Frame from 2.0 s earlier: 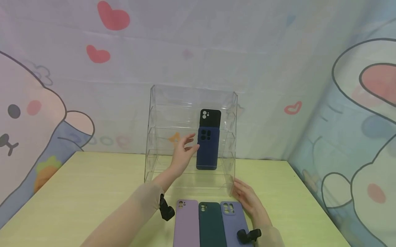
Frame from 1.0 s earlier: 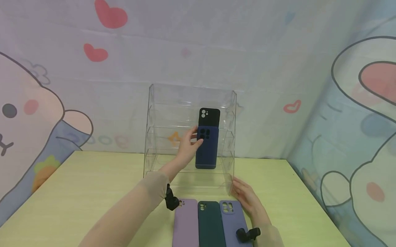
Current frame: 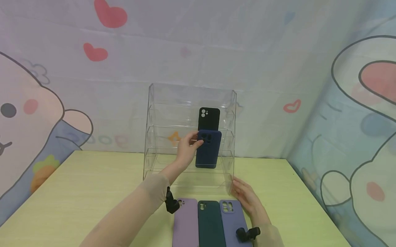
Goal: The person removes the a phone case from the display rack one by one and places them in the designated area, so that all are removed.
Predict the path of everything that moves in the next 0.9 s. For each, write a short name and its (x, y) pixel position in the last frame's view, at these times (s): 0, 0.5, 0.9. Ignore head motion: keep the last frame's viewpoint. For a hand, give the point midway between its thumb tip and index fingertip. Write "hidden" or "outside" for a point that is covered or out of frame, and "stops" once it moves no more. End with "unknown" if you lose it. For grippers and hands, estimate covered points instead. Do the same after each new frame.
navy blue phone case: (209, 149) (205, 145) (199, 143)
left hand: (200, 136) (196, 134) (190, 133)

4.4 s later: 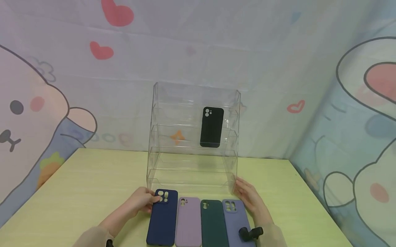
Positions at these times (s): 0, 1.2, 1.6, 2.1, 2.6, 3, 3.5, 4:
left hand: (161, 194) (161, 198) (159, 200) (159, 201) (163, 198) (170, 183) (177, 149) (186, 128)

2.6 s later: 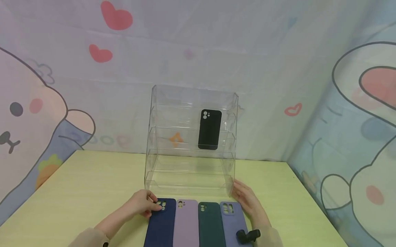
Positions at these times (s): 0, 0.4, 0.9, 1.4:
left hand: (160, 200) (168, 185) (174, 151) (184, 130)

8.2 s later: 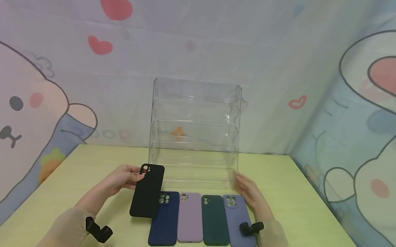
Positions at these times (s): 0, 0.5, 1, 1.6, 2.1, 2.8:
black phone case: (147, 191) (141, 205) (139, 211) stops
left hand: (145, 170) (141, 183) (140, 189) (142, 194) (141, 193) (140, 184)

